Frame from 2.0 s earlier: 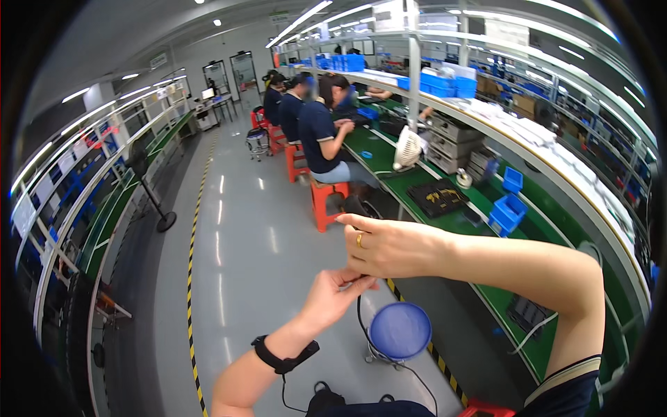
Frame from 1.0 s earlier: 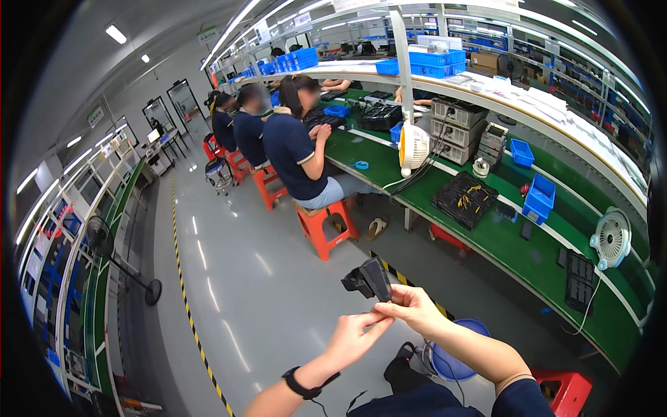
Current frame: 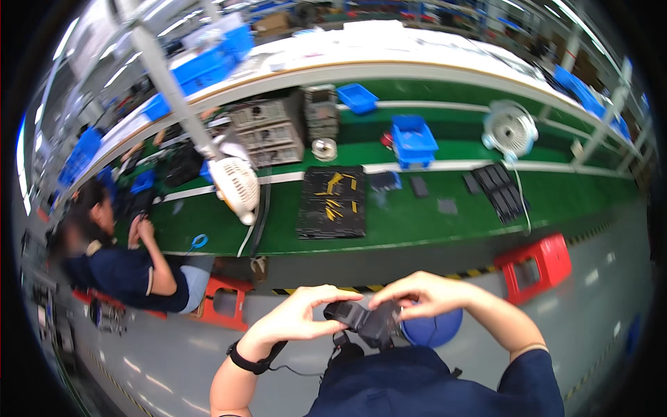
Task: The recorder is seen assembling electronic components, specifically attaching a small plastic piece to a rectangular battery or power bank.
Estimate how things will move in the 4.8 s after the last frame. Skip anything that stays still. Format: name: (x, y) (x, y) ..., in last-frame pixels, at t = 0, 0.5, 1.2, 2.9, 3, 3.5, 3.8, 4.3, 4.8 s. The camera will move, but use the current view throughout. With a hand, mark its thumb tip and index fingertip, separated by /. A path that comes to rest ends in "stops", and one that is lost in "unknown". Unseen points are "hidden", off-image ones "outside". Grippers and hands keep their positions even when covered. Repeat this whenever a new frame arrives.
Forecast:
left hand: (343, 330)/(359, 299) (394, 291)/(392, 291) (391, 302)/(391, 303) (446, 345)/(442, 343) (449, 341)/(445, 338) (449, 313)/(456, 294) (455, 319)/(460, 320) (317, 319)/(317, 299) (261, 382)/(262, 388)
right hand: (398, 321)/(371, 302) (398, 334)/(398, 331) (412, 327)/(417, 326) (459, 233)/(459, 223) (452, 235)/(455, 224) (511, 223)/(507, 221) (500, 227)/(496, 223) (453, 367)/(466, 360) outside

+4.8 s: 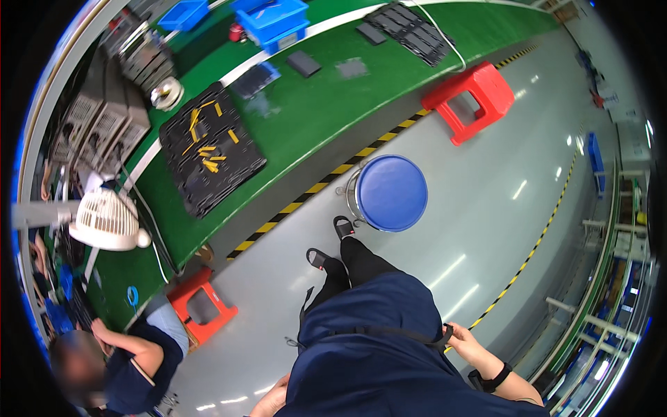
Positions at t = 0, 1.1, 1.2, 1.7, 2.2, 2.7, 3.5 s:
left hand: (289, 375)/(294, 374) (317, 348)/(330, 350) (315, 332)/(325, 339) (324, 264)/(338, 276) (379, 174)/(393, 193) (386, 176)/(381, 193) (365, 182)/(359, 194)
right hand: (441, 337)/(437, 328) (413, 173)/(432, 189) (409, 178)/(424, 191) (398, 215)/(403, 207) (424, 151)/(423, 152) (407, 145)/(414, 152) (400, 133)/(401, 134)

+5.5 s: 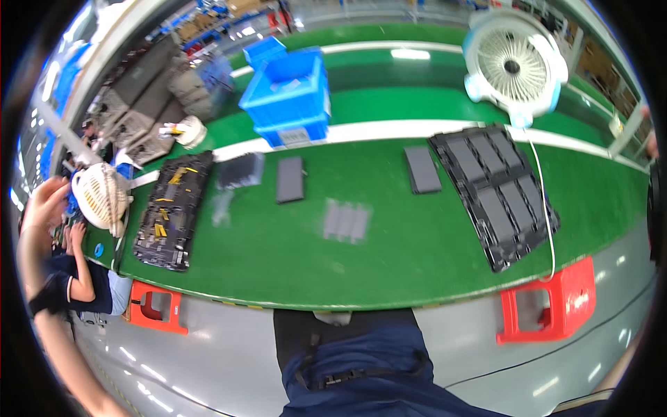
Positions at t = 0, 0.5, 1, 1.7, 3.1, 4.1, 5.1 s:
left hand: (76, 183)/(76, 180) (309, 189)/(277, 184) (303, 184)/(275, 168) (207, 124)/(224, 132) (447, 282)/(451, 243) (241, 159)/(246, 185) (246, 95)/(242, 129)

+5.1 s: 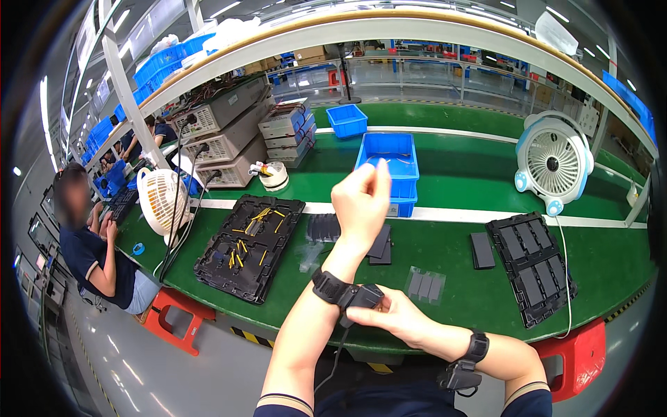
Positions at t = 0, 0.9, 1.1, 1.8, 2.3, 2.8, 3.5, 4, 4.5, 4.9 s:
left hand: (386, 166)/(376, 192) (429, 262)/(430, 270) (471, 323)/(468, 310) (475, 335)/(470, 327) (437, 315)/(436, 303) (476, 320)/(477, 312) (473, 341)/(464, 337) (486, 279)/(485, 276) (383, 255)/(368, 273) (474, 323)/(479, 305)
right hand: (353, 313)/(348, 299) (422, 222)/(424, 225) (423, 220)/(427, 214) (409, 243)/(412, 231) (410, 267)/(411, 255) (378, 308)/(380, 303) (352, 350)/(350, 348) (364, 332)/(365, 329) (447, 252)/(446, 242) (429, 256)/(429, 249)

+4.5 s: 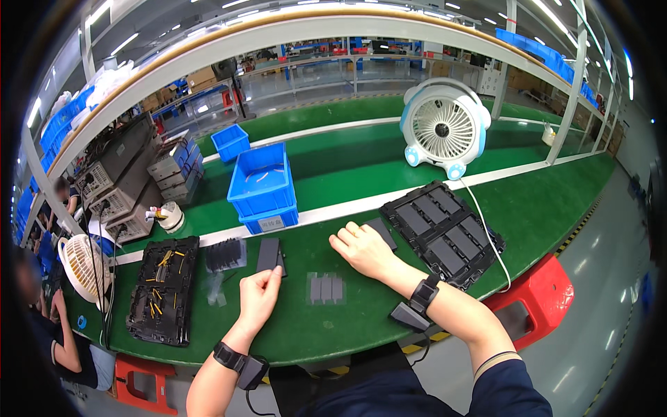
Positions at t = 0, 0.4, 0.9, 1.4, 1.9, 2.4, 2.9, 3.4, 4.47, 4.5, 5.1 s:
flat black rectangular battery: (268, 254) (268, 254) (268, 254) (268, 254) (268, 254) (268, 254) (270, 252) (286, 275) (273, 291) (274, 288) (281, 280)
left hand: (278, 269)/(270, 290) (386, 312)/(384, 294) (411, 317)/(422, 288) (418, 311)/(426, 276) (262, 236)/(263, 259) (248, 250)/(243, 260) (276, 266)/(256, 243) (282, 280)/(279, 263) (274, 277)/(277, 274) (271, 272)/(276, 272) (263, 262)/(271, 263)
right hand: (343, 248)/(338, 240) (326, 257)/(323, 250) (312, 270)/(311, 263) (306, 267)/(304, 268) (330, 243)/(332, 251) (321, 254)/(327, 262) (325, 256)/(329, 259) (294, 274)/(290, 268) (286, 288)/(282, 275) (287, 286)/(283, 273) (294, 276)/(292, 263)

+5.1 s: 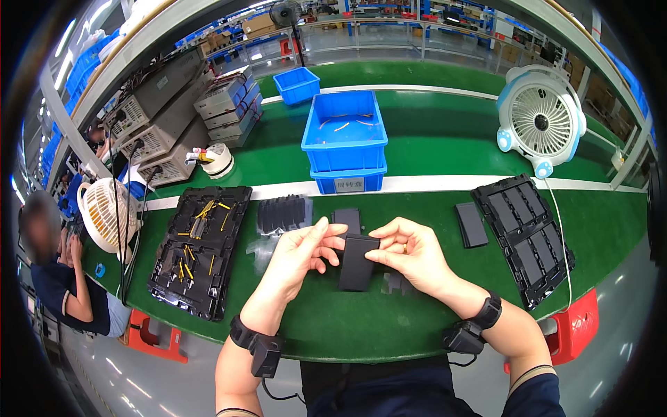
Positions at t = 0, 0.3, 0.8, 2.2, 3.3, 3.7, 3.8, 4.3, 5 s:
flat black rectangular battery: (357, 263) (362, 263) (365, 263) (366, 265) (331, 309) stops
clear film sheet with gray strips: (396, 283) (396, 283) (396, 283) (396, 283) (402, 265) (400, 250) (401, 251) (388, 261) (378, 290)
left hand: (336, 234)/(343, 235) (345, 249)/(348, 244) (362, 261)/(357, 231) (348, 240)/(356, 227) (369, 286)/(370, 252) (364, 282)/(367, 260) (368, 282)/(371, 257) (368, 273)/(370, 258) (362, 284)/(363, 267)
right hand: (371, 257)/(370, 240) (373, 259)/(366, 236) (376, 256)/(366, 235) (374, 255)/(370, 235) (407, 274)/(399, 264) (403, 264)/(396, 254) (400, 265)/(394, 255) (402, 256)/(396, 250) (382, 288)/(371, 276)

